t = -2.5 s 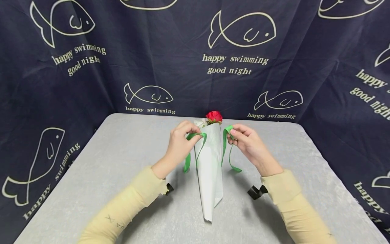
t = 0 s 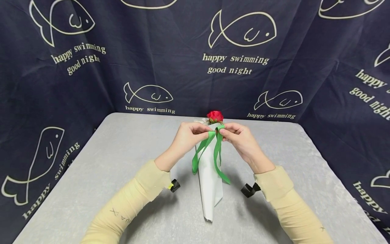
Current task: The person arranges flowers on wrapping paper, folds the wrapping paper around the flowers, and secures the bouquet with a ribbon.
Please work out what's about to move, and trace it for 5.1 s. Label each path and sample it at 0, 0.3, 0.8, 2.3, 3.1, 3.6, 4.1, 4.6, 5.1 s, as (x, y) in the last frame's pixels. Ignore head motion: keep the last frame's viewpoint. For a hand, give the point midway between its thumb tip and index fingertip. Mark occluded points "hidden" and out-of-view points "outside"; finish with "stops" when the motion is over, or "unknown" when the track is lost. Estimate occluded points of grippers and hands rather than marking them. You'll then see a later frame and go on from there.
green satin ribbon: (211, 137) (213, 138) (215, 141) (212, 148) (211, 144) (209, 152) (209, 156) (208, 160) (208, 163)
left hand: (215, 133) (215, 133) (217, 133) (214, 138) (200, 141) (184, 150) (168, 152) (158, 157) (152, 160)
right hand: (224, 130) (223, 132) (220, 135) (221, 136) (231, 143) (240, 150) (248, 155) (253, 160) (261, 164)

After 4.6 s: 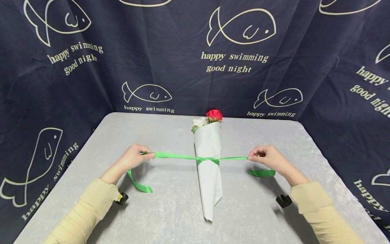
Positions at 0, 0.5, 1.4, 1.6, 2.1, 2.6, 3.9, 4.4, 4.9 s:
left hand: (157, 157) (151, 160) (146, 165) (146, 164) (150, 164) (168, 160) (184, 166) (184, 167) (188, 163)
right hand: (253, 159) (261, 163) (270, 171) (270, 171) (264, 170) (248, 163) (235, 172) (236, 171) (237, 165)

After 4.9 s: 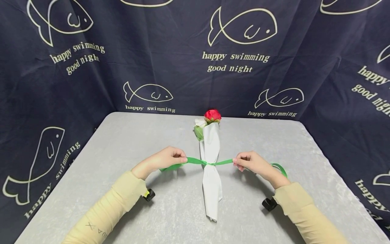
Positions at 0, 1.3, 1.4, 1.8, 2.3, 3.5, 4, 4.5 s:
left hand: (189, 163) (203, 153) (204, 153) (204, 152) (204, 150) (207, 154) stops
right hand: (238, 164) (233, 149) (232, 148) (233, 144) (230, 135) (200, 114) (197, 127) (207, 136)

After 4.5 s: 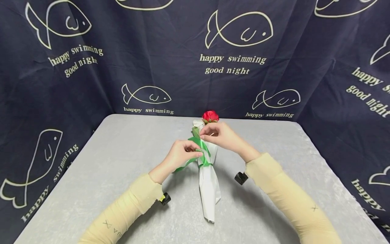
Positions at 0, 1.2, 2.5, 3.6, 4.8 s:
left hand: (206, 153) (207, 153) (190, 156) (192, 152) (186, 143)
right hand: (204, 137) (209, 153) (209, 150) (207, 150) (210, 147)

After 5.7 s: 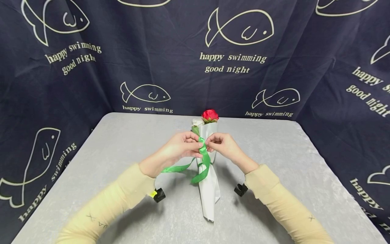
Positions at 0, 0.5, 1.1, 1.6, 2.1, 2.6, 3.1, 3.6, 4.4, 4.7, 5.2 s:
green satin ribbon: (204, 159) (202, 158) (202, 158) (202, 158) (200, 153) (206, 166) (202, 163) stops
left hand: (205, 146) (200, 166) (186, 186) (197, 183) (225, 175) (213, 156) (203, 146) (207, 149) (205, 151) stops
right hand: (210, 145) (210, 145) (209, 145) (209, 145) (209, 145) (210, 145) (209, 145) (210, 146) (214, 169) (222, 170) (238, 171)

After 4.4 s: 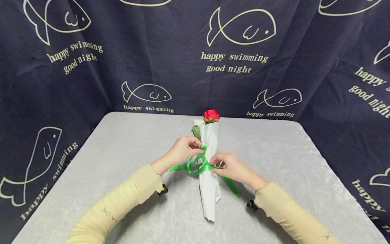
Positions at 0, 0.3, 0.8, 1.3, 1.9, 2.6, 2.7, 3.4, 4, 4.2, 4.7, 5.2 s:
left hand: (206, 151) (205, 150) (203, 153) (203, 155) (203, 155) (202, 157) (202, 157) (203, 158) (201, 157) stops
right hand: (215, 169) (223, 171) (239, 171) (226, 167) (208, 168) (208, 158) (209, 158) (213, 159) (210, 161) (209, 160) (212, 156) (214, 156)

